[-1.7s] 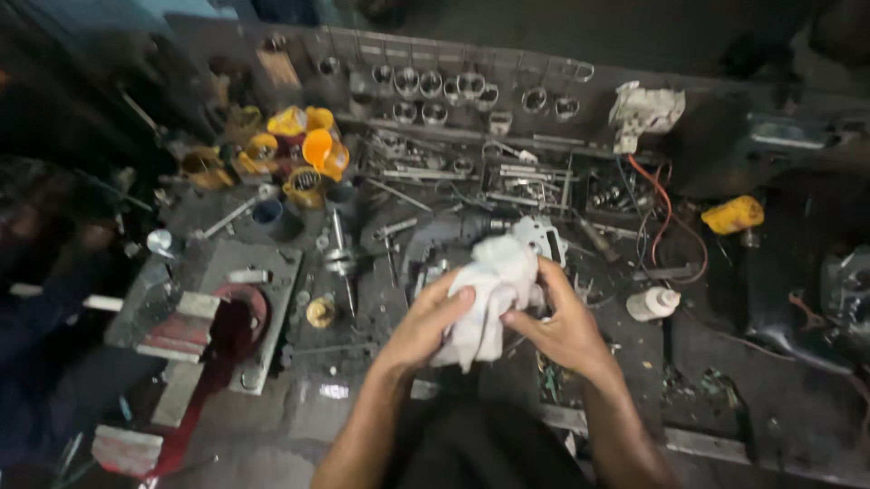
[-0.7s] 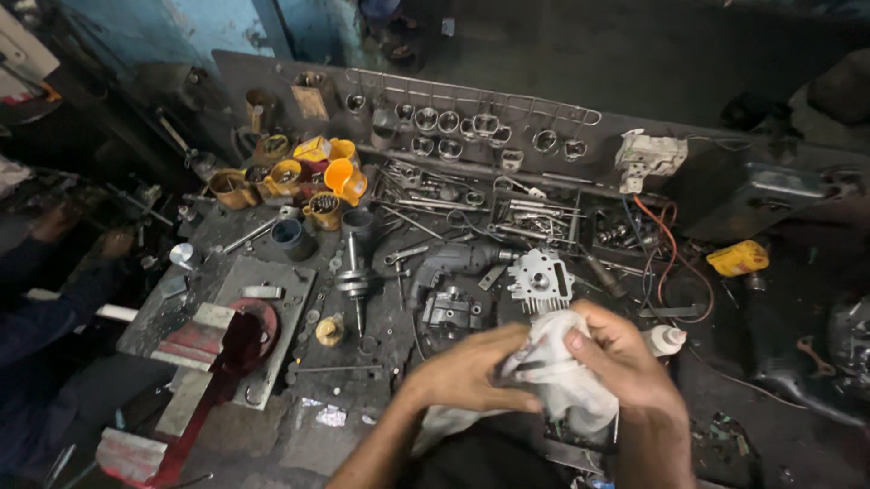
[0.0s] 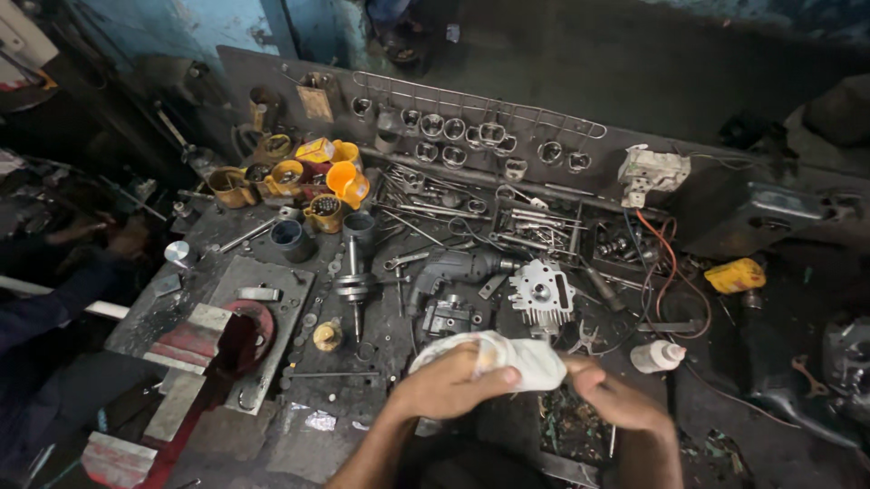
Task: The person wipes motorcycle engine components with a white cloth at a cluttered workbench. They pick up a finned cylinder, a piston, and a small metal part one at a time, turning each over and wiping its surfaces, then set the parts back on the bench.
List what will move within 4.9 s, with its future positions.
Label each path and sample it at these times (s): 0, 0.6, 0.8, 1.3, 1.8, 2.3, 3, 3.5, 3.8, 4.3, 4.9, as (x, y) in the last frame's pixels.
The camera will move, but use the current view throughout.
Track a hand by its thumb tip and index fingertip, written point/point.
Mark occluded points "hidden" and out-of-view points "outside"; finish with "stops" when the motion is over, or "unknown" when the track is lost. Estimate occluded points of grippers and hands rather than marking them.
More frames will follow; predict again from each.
white cloth: (514, 361) (526, 366) (498, 360) (532, 367) (497, 426) outside outside outside outside outside outside
shiny metal piston: (178, 254) (178, 254) (178, 254) (178, 254) (178, 254) (178, 254) (178, 254) (178, 254) (184, 263) (188, 261) (221, 465)
left hand: (510, 377)/(526, 372) (463, 355)/(452, 339) (438, 341)/(421, 328) (468, 394)/(497, 365) (427, 370)/(445, 357) outside (227, 481)/(248, 454) (191, 293)/(152, 258) (214, 269)/(156, 244) (214, 267)/(160, 243) (211, 478)/(256, 416)
right hand: (571, 369)/(541, 359) (595, 374)/(591, 335) (587, 349)/(589, 324) (546, 373)/(547, 353) (561, 464)/(565, 434) outside outside outside/(378, 487) outside outside outside

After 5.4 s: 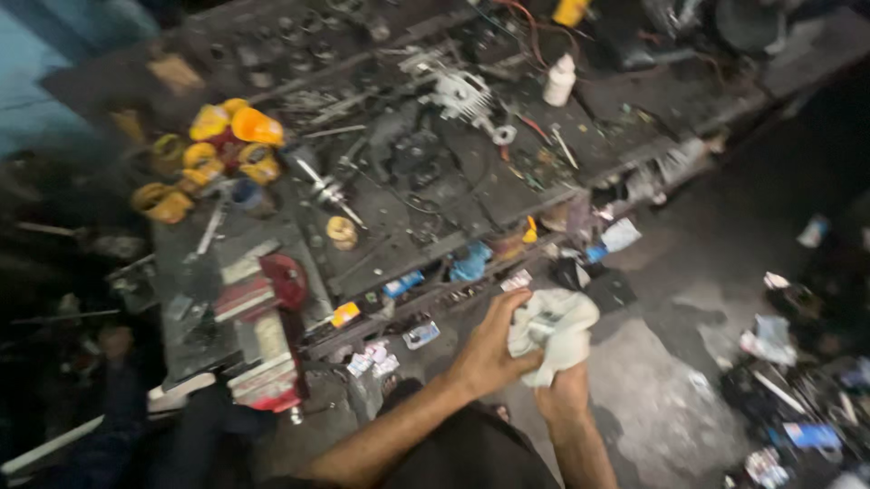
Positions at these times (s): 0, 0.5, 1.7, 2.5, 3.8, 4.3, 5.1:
white cloth: (560, 334) (648, 276) (467, 164) (480, 132) (458, 114) (469, 107) (499, 96)
shiny metal piston: (540, 326) (672, 264) hidden hidden (434, 105) (456, 97) (377, 53)
left hand: (536, 357)/(528, 305) (564, 332)/(566, 318) (421, 169)/(398, 167) (483, 147)/(440, 106) (464, 81)/(408, 51) (468, 85)/(402, 59) (369, 62)/(347, 55)
right hand: (565, 327)/(551, 305) (701, 266)/(662, 248) (475, 138)/(456, 144) (486, 115)/(464, 133) (475, 114)/(456, 114) (483, 110)/(459, 126) (556, 44)/(516, 50)

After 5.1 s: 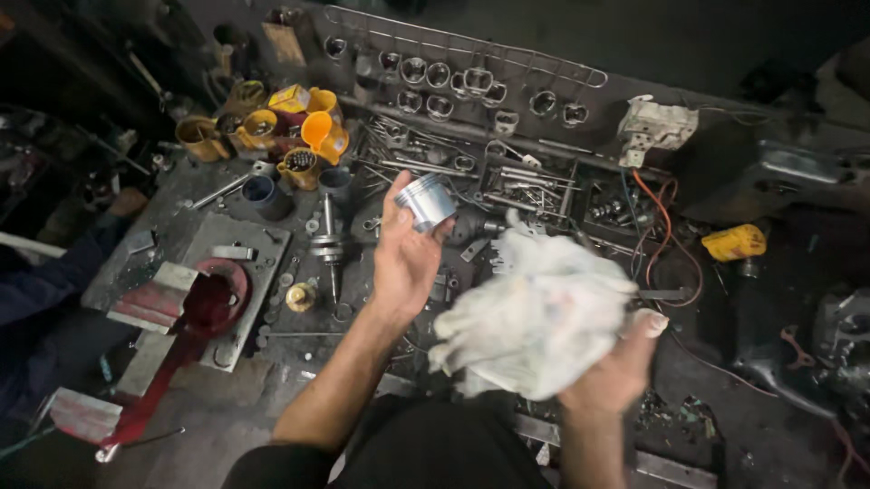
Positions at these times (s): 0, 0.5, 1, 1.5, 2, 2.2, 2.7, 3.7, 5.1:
white cloth: (541, 319) (528, 356) (508, 334) (522, 349) (598, 294) (536, 341) (524, 332) (510, 329) (509, 339)
shiny metal piston: (427, 202) (453, 253) (476, 296) (496, 334) (491, 292) (504, 307) (491, 319) (477, 333) (474, 324)
left hand: (402, 213)/(408, 171) (494, 334)/(545, 297) (494, 324)/(484, 269) (491, 358)/(517, 322) (483, 323)/(499, 253) (500, 336)/(520, 268) (489, 347)/(504, 270) (475, 358)/(504, 283) (477, 357)/(498, 272)
right hand: (644, 331)/(601, 289) (497, 333)/(490, 294) (507, 314)/(512, 288) (509, 319)/(497, 304) (620, 299)/(598, 273) (507, 314)/(493, 295) (503, 315)/(490, 299) (507, 293)/(489, 281) (499, 294)/(464, 288)

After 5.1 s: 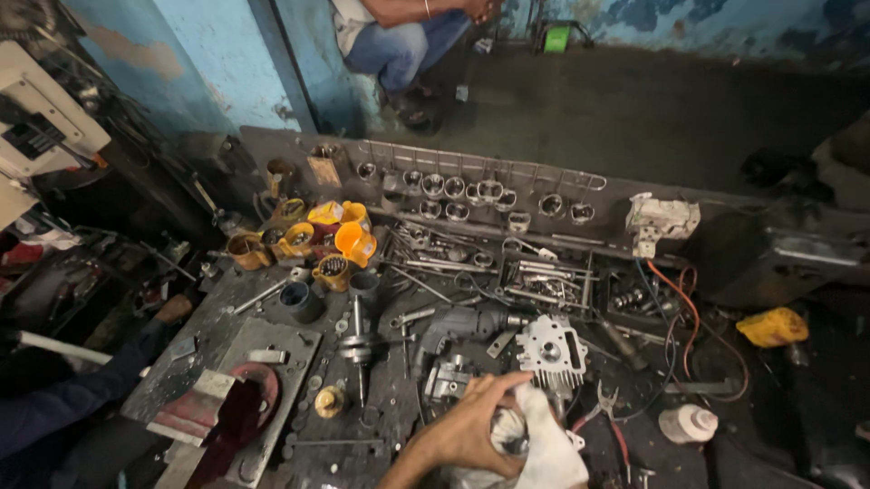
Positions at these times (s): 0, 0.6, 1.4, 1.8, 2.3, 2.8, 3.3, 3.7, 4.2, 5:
white cloth: (546, 446) (542, 456) (545, 426) (579, 464) (564, 448) (560, 426) (519, 409) (551, 392) (536, 403) (658, 411)
shiny metal piston: (507, 429) (512, 418) (543, 437) (559, 446) (542, 416) (535, 406) (522, 363) (513, 398) (507, 353) (454, 327)
left hand: (513, 469)/(526, 372) (512, 450)/(519, 374) (542, 439)/(530, 390) (556, 474)/(547, 437) (550, 446)/(548, 394) (547, 429)/(535, 379) (524, 405)/(499, 353) (539, 414)/(505, 367) (520, 379)/(464, 326) (435, 333)/(441, 290)
right hand: (531, 394)/(494, 388) (513, 426)/(505, 400) (562, 430)/(558, 405) (564, 401)/(543, 400) (573, 412)/(547, 369) (557, 414)/(560, 373) (557, 404)/(549, 370) (569, 408)/(564, 369) (561, 412)/(565, 371) (744, 444)/(705, 385)

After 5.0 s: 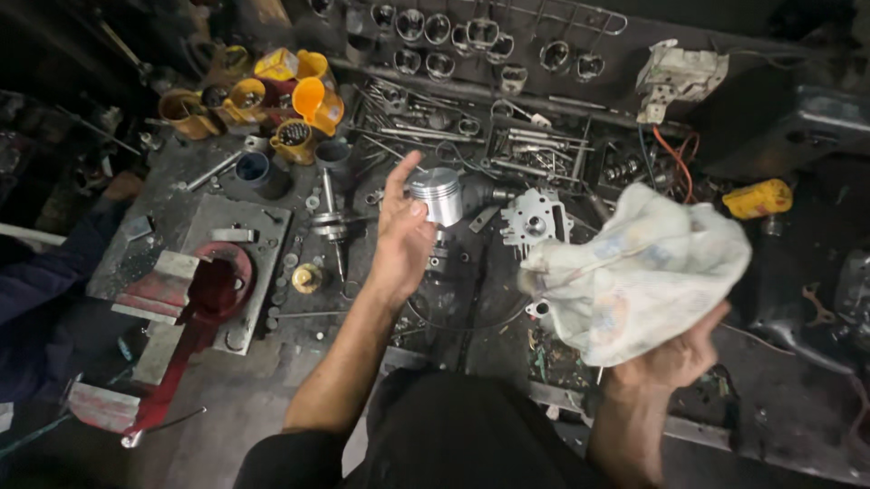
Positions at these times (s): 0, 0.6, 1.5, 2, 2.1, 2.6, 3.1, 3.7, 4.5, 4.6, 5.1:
white cloth: (639, 278) (602, 275) (507, 289) (503, 320) (507, 314) (498, 285) (498, 282) (498, 252) (523, 260) (526, 256) (513, 270)
shiny metal piston: (435, 197) (482, 267) (480, 284) (485, 285) (490, 286) (470, 278) (469, 281) (481, 261) (500, 230) (497, 252) (485, 243)
left hand: (414, 202)/(420, 154) (476, 292)/(467, 222) (503, 301)/(493, 260) (502, 308)/(470, 243) (499, 315)/(483, 250) (492, 308)/(475, 231) (482, 298)/(475, 214) (491, 281)/(476, 205) (524, 271)/(497, 185) (523, 282)/(501, 190) (524, 287)/(484, 191)
right hand: (718, 306)/(691, 253) (560, 290)/(555, 260) (523, 299)/(528, 274) (508, 280)/(493, 276) (508, 277)/(494, 269) (503, 266)/(490, 253) (499, 259)/(487, 243) (499, 264)/(497, 233) (548, 265)/(537, 244) (554, 272)/(543, 247) (555, 287)/(545, 251)

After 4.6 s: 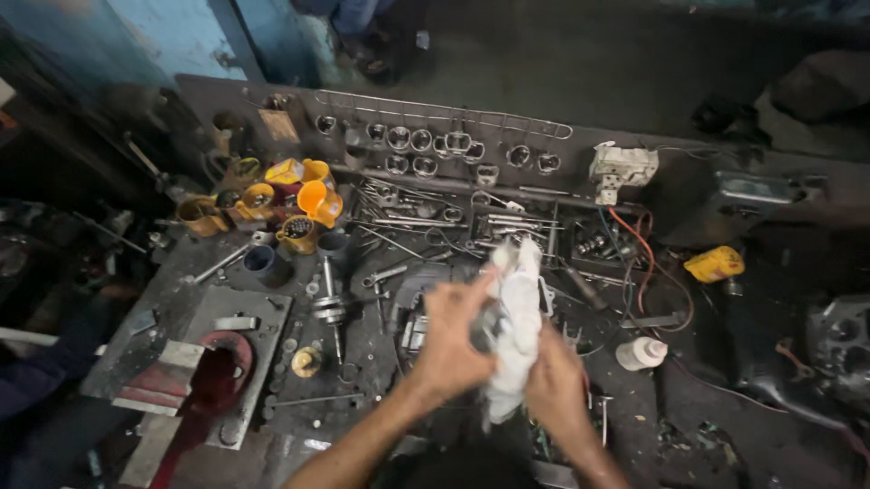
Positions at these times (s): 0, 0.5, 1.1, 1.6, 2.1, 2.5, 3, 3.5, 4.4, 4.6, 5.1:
white cloth: (514, 329) (502, 342) (599, 381) (735, 340) (605, 325) (510, 391) (509, 340) (532, 395) (527, 344) (525, 340) (507, 351)
shiny metal piston: (487, 326) (475, 318) (430, 314) (426, 332) (495, 341) (512, 350) (486, 355) (523, 354) (492, 339) (476, 334) (481, 352)
left hand: (512, 352)/(485, 271) (513, 357)/(471, 272) (438, 332)/(376, 267) (427, 360)/(374, 278) (506, 378)/(478, 309) (512, 377)/(518, 296) (496, 373)/(486, 313) (518, 379)/(502, 332) (492, 362)/(483, 318) (480, 360)/(480, 314) (503, 369)/(489, 332)
right hand: (540, 342)/(528, 319) (541, 354)/(529, 322) (690, 374)/(652, 321) outside/(804, 292) (648, 334)/(606, 300) (538, 335)/(507, 330) (519, 367)/(532, 343) (550, 352)/(521, 341) (563, 336)/(528, 320) (554, 340)/(533, 318) (512, 363)/(513, 354)

